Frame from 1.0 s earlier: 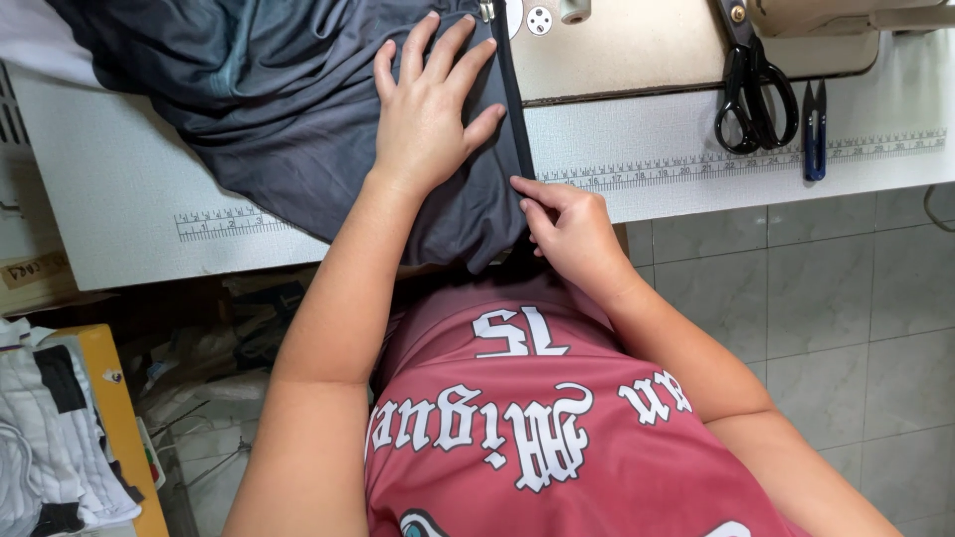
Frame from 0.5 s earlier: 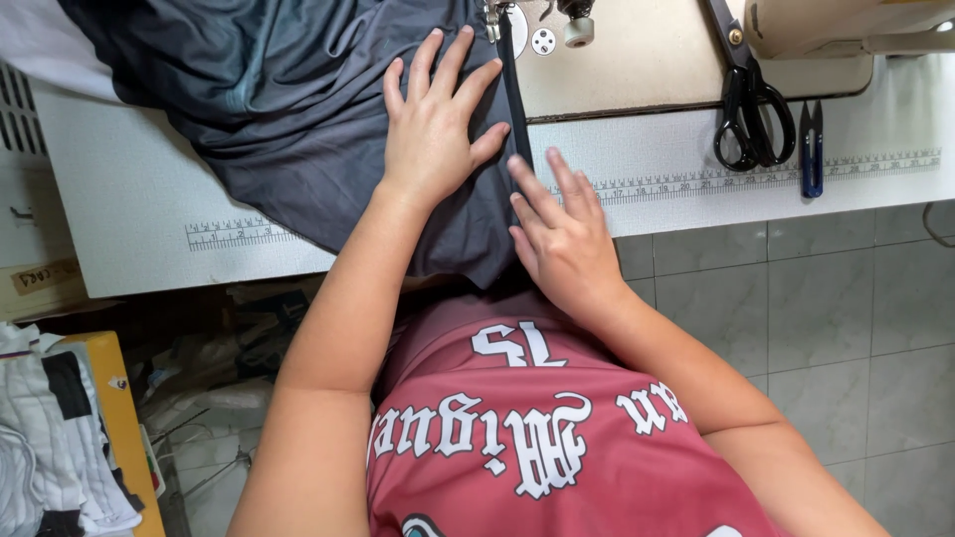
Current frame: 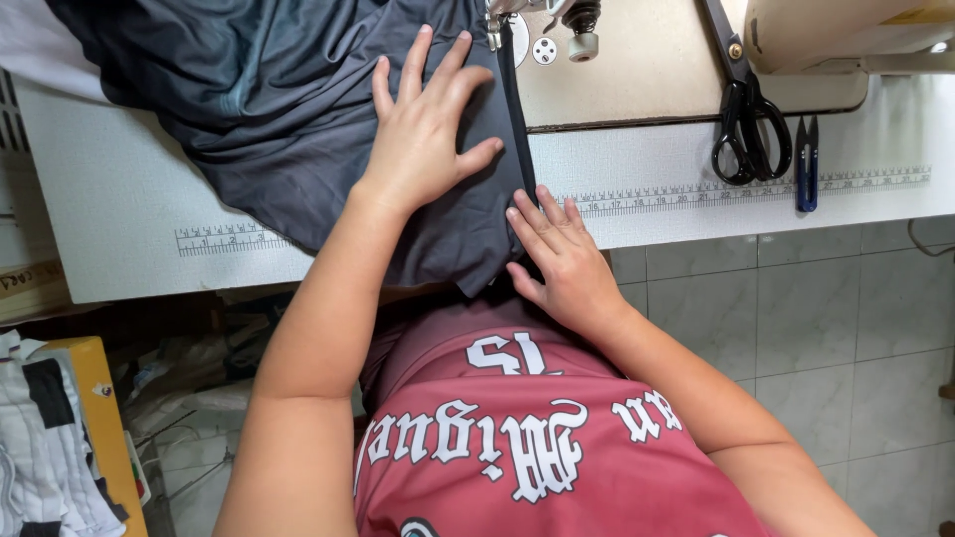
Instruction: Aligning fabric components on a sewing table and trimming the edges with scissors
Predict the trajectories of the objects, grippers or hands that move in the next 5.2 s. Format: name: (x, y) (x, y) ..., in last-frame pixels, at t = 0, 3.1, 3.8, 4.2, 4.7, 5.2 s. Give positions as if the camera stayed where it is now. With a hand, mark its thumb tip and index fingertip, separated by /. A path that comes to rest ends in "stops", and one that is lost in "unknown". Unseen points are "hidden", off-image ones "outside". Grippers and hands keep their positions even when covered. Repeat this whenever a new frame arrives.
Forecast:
dark gray and white garment: (295, 112) (360, 24) outside outside outside outside
black zipper tape strip: (521, 142) (505, 77) (500, 141) (531, 191) (525, 203) (525, 203)
right hand: (512, 262)/(508, 213) (446, 159)/(482, 82) (473, 127)/(490, 55) (534, 94)/(525, 54) (475, 81)/(490, 72) (481, 75)/(487, 93)

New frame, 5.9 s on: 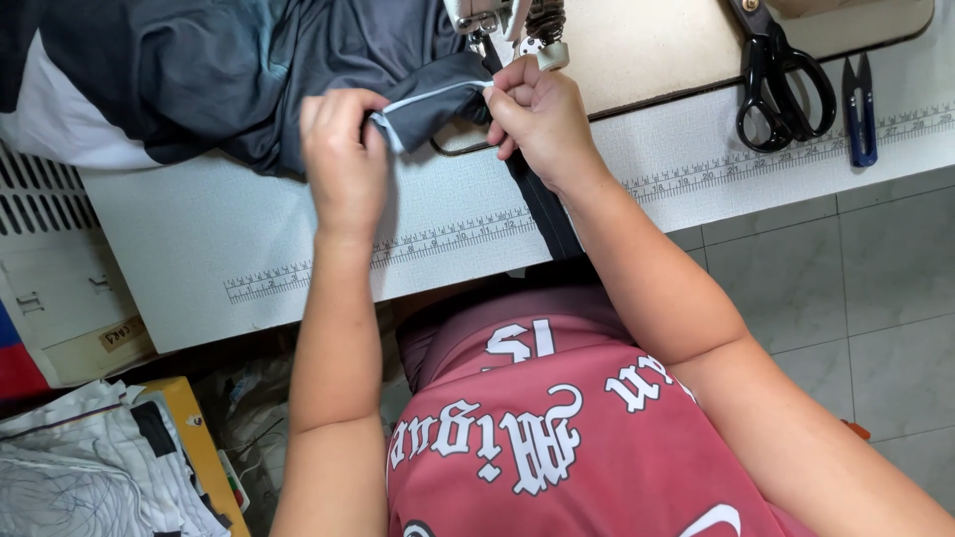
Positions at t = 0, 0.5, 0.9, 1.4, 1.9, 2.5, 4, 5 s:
dark gray and white garment: (246, 75) (206, 63) (255, 76) (262, 73) (275, 81) (274, 82) (274, 96) (271, 103)
left hand: (365, 129)/(382, 111) (311, 102)/(312, 55) (412, 122)/(407, 100) (358, 142)/(320, 113) (482, 132)/(454, 117) (458, 149)/(455, 123) (440, 137)/(426, 153) (491, 119)/(486, 108)
right hand: (487, 91)/(491, 102) (494, 107)/(489, 112) (481, 104)/(468, 111) (467, 137)/(463, 132) (471, 151)/(465, 150) (476, 142)/(465, 129) (514, 149)/(493, 112) (522, 145)/(508, 98)

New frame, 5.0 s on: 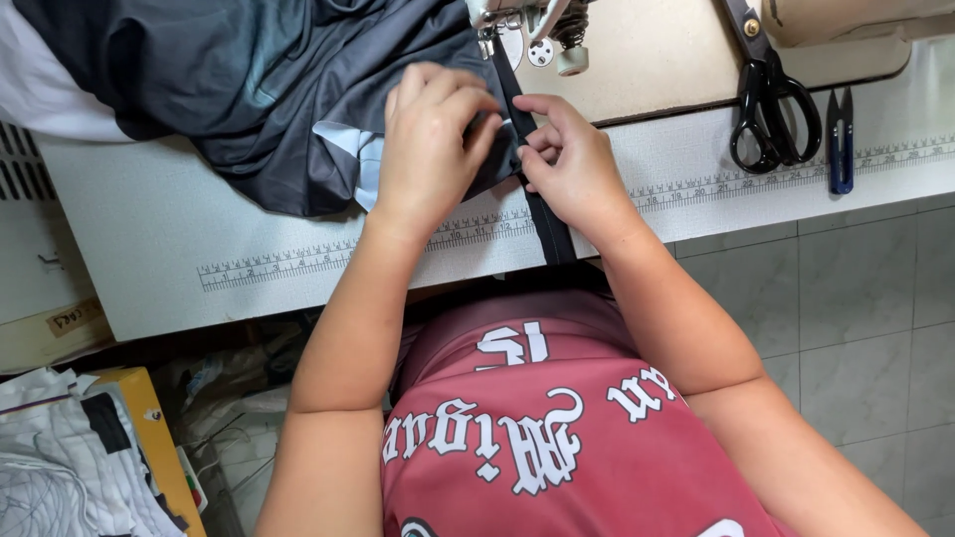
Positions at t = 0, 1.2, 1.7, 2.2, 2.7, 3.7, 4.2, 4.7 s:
dark gray and white garment: (269, 87) (261, 87) (255, 90) (256, 93) (259, 95) (274, 92) (290, 110) (281, 115)
left hand: (498, 123)/(494, 112) (467, 112)/(459, 119) (485, 130)/(490, 93) (503, 141)/(498, 114) (510, 160)/(502, 121) (494, 125)/(488, 100) (488, 135)/(461, 60) (485, 133)/(461, 58)
right hand: (526, 152)/(515, 103) (517, 144)/(505, 112) (517, 145)/(507, 110) (523, 144)/(519, 113) (564, 130)/(554, 109) (566, 183)/(520, 162) (570, 197)/(519, 169) (561, 201)/(515, 172)

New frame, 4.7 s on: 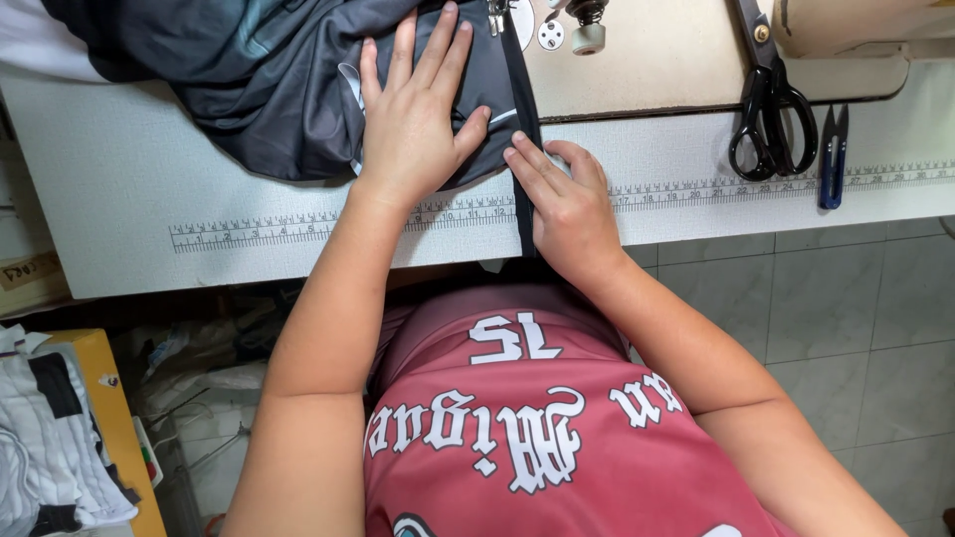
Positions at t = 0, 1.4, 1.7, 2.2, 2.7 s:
dark gray and white garment: (269, 63) (263, 53) (254, 41) (244, 21) (228, 23)
black zipper tape strip: (524, 201) (523, 192) (519, 168) (532, 205) (525, 178)
left hand: (484, 109)/(466, 26) (478, 93)/(459, 7) (469, 56)/outside unknown
right hand: (556, 187)/(512, 151) (548, 177)/(505, 137) (534, 139)/(496, 98) (531, 93)/(497, 50) (541, 113)/(527, 74)

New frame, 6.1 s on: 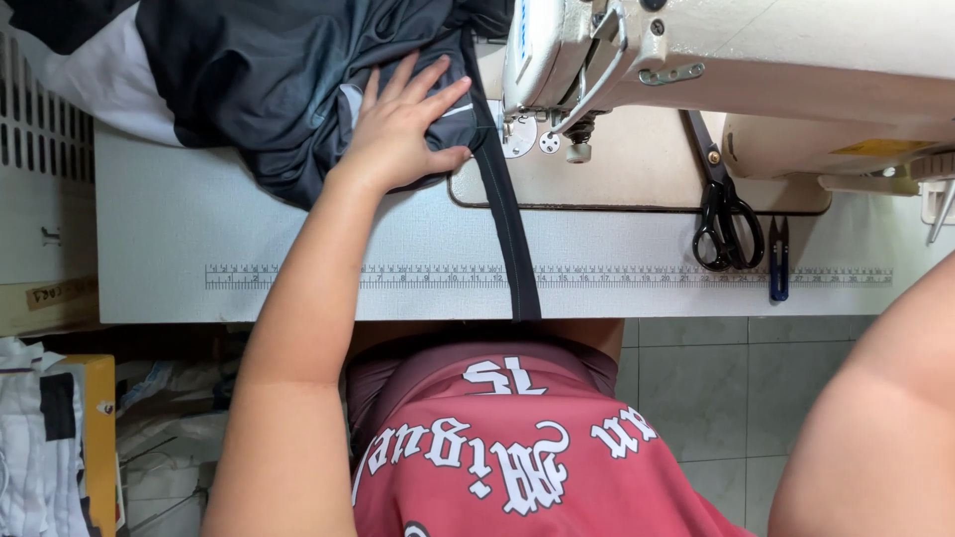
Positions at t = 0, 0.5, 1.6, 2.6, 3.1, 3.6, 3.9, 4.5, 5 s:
dark gray and white garment: (284, 82) (281, 94) (266, 109) (266, 114) (285, 104) (279, 104) (279, 107) (271, 108) (245, 139)
black zipper tape strip: (509, 231) (509, 231) (509, 231) (509, 231) (449, 257) (449, 258) (449, 260) (381, 280) (336, 320)
large black-handled scissors: (719, 191) (711, 197) (541, 257) (546, 264) (530, 288) (515, 274) (515, 274) (635, 232) (620, 238)
left hand: (465, 156)/(469, 82) (484, 172)/(480, 119) (442, 200)/(437, 149) (457, 198)/(427, 162) (423, 159)/(422, 158) (425, 163)/(432, 159) (429, 163)/(436, 160) (375, 185)/(372, 172) (301, 247)/(297, 219)
right hand: (946, 263)/(919, 253) (700, 252)/(730, 225) (551, 327)/(568, 287) (560, 324)/(566, 297) (550, 338)/(547, 322) (527, 339)/(535, 306) (528, 338)/(534, 307) (631, 292)/(662, 269) (638, 280)/(637, 260)

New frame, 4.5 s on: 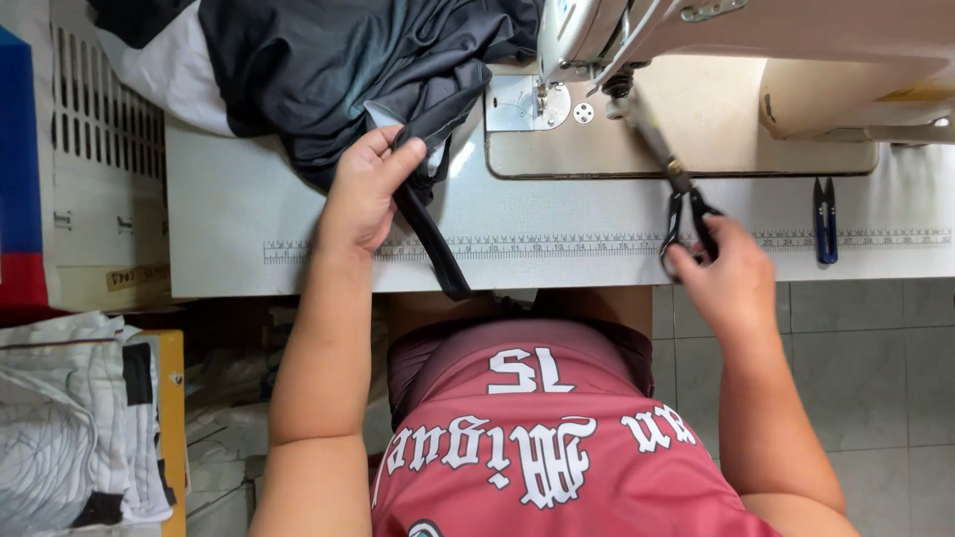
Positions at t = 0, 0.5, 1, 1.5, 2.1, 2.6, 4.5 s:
dark gray and white garment: (328, 72) (313, 89) (324, 99) (347, 105) (340, 107) (356, 123) (356, 90)
black zipper tape strip: (428, 239) (395, 261) (401, 275) (412, 279) (416, 280) (224, 198) hidden
large black-handled scissors: (679, 182) (665, 181) (537, 307) (528, 301) (526, 292) (714, 232) (707, 129)
left hand: (423, 144)/(419, 133) (360, 195)/(358, 166) (396, 234)/(391, 170) (415, 256)/(413, 159) (419, 257)/(419, 152) (299, 205)/(287, 134) (404, 202)/(418, 185)
right hand: (675, 248)/(706, 224) (682, 234)/(680, 215) (598, 374)/(564, 341) (576, 349)/(542, 322) (564, 336)/(537, 313) (748, 295)/(741, 260) (943, 209)/(902, 221)

